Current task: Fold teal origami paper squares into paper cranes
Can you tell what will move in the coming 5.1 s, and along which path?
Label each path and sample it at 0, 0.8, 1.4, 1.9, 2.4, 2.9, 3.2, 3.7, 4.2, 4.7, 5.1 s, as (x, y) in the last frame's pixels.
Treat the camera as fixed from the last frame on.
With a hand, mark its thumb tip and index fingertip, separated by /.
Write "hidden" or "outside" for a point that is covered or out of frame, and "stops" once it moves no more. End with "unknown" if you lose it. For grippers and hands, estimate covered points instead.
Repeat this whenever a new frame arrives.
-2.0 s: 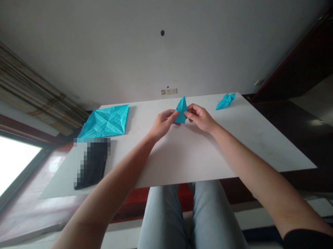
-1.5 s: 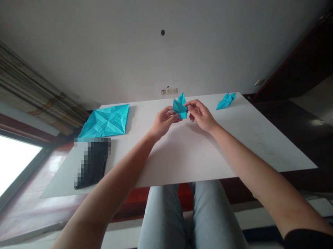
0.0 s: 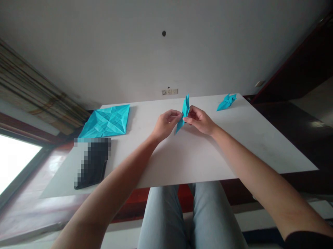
teal paper crane: (184, 115) (181, 115) (181, 117) (182, 119) (182, 119) (182, 121) (183, 118) (182, 120) (193, 109) (207, 105) (230, 112)
left hand: (185, 115)/(180, 116) (184, 116)/(176, 110) (182, 116)/(178, 115) (184, 116)/(174, 115) (174, 109)/(172, 107) (175, 113)/(170, 109) (173, 107)/(169, 109) (176, 108)/(168, 107) (172, 105)/(168, 109) (169, 107)/(169, 109) (171, 112)/(170, 114)
right hand: (182, 119)/(187, 117) (182, 116)/(186, 111) (186, 113)/(184, 116) (182, 117)/(186, 118) (182, 119)/(185, 122) (182, 120)/(186, 124) (183, 117)/(186, 120) (181, 119)/(185, 121) (193, 104)/(195, 109) (208, 100)/(212, 102) (232, 114)/(236, 114)

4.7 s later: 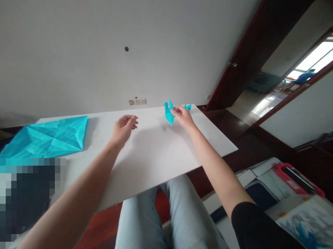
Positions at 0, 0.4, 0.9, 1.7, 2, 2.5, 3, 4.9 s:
teal paper crane: (169, 113) (188, 119) stops
creased teal paper square: (52, 136) (52, 136) (52, 136) (90, 126) (119, 109) (135, 121) (132, 127) (137, 132)
left hand: (136, 117)/(137, 119) (139, 121)/(138, 123) (122, 123)/(115, 116) (93, 126)/(94, 123) (104, 104)/(104, 105) (121, 120)/(115, 114) (121, 121)/(117, 120) (140, 128)/(137, 121)
right hand: (170, 110)/(174, 111) (190, 119)/(193, 120) (195, 119)/(195, 117) (197, 116)/(200, 112) (175, 118)/(178, 108) (154, 117)/(158, 118) (153, 117)/(158, 116) (142, 131)/(143, 119)

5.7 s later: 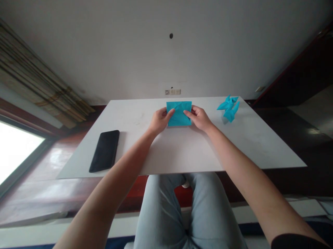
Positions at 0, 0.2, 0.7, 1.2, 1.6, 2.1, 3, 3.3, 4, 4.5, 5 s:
creased teal paper square: (179, 114) (178, 113) (180, 116) (184, 112) (182, 113) (181, 112) (178, 110) (178, 111) (179, 115) (158, 86) (175, 116)
left hand: (176, 108)/(170, 115) (174, 109)/(165, 117) (175, 117)/(170, 108) (177, 120)/(177, 113) (174, 119)/(173, 111) (173, 112)/(169, 112) (167, 110)/(166, 106) (167, 108)/(170, 110) (174, 111)/(167, 112) (151, 97)/(149, 100) (174, 123)/(174, 123)
right hand: (183, 112)/(182, 111) (184, 111)/(188, 113) (187, 110)/(190, 112) (189, 106)/(190, 103) (187, 109)/(188, 107) (185, 114)/(186, 104) (186, 110)/(185, 110) (187, 110)/(187, 106) unknown

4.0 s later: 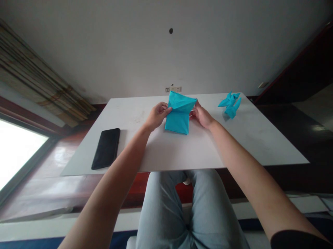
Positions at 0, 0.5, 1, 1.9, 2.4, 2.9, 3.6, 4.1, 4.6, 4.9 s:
creased teal paper square: (179, 112) (157, 83) (175, 113) (173, 114) (176, 118) (177, 118) (178, 119) (179, 119) (180, 118) (182, 104)
left hand: (174, 108)/(167, 109) (151, 94)/(149, 97) (174, 121)/(174, 121) (173, 119)/(168, 111) (176, 124)/(166, 111) (175, 123)/(165, 120) (174, 125)/(167, 115) (175, 127)/(168, 118) (175, 121)/(174, 116) (176, 114)/(171, 104)

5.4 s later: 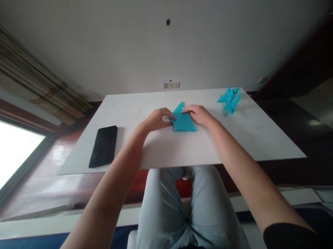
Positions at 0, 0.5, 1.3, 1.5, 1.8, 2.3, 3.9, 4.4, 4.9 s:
creased teal paper square: (183, 120) (182, 119) (171, 111) (171, 111) (171, 111) (172, 110) (177, 108) (181, 115) (178, 111)
left hand: (172, 123)/(175, 121) (176, 120)/(175, 117) (169, 115)/(166, 113) (166, 114)/(161, 112) (168, 115)/(158, 113) (171, 117)/(163, 112) (168, 96)/(172, 108) (172, 100)/(175, 106) (171, 98)/(170, 108)
right hand: (188, 112)/(180, 115) (183, 107)/(178, 106) (179, 115)/(174, 112) (176, 122)/(176, 111) (179, 116)/(182, 109) (178, 119)/(181, 116) unknown

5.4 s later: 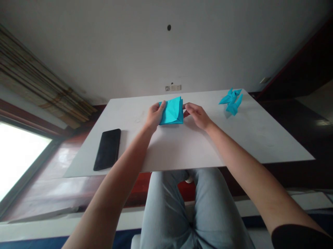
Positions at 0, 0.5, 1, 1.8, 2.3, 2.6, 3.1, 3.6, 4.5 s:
creased teal paper square: (172, 112) (174, 118) (175, 109) (177, 118) (177, 119) (177, 120) (180, 121) (180, 122) (179, 119)
left hand: (166, 99)/(165, 109) (172, 107)/(168, 106) (169, 106)/(163, 102) (172, 114)/(172, 110) (177, 125)/(178, 115) (173, 120)/(176, 117) (176, 123)/(178, 120) (178, 128)/(178, 117) (175, 125)/(172, 114)
right hand: (184, 106)/(180, 111) (180, 116)/(178, 115) (184, 106)/(181, 106) (184, 113)/(181, 111) (185, 116)/(181, 115) (186, 119)/(181, 117) (186, 117)/(183, 117) (184, 119)/(181, 115) (182, 120)/(179, 118)

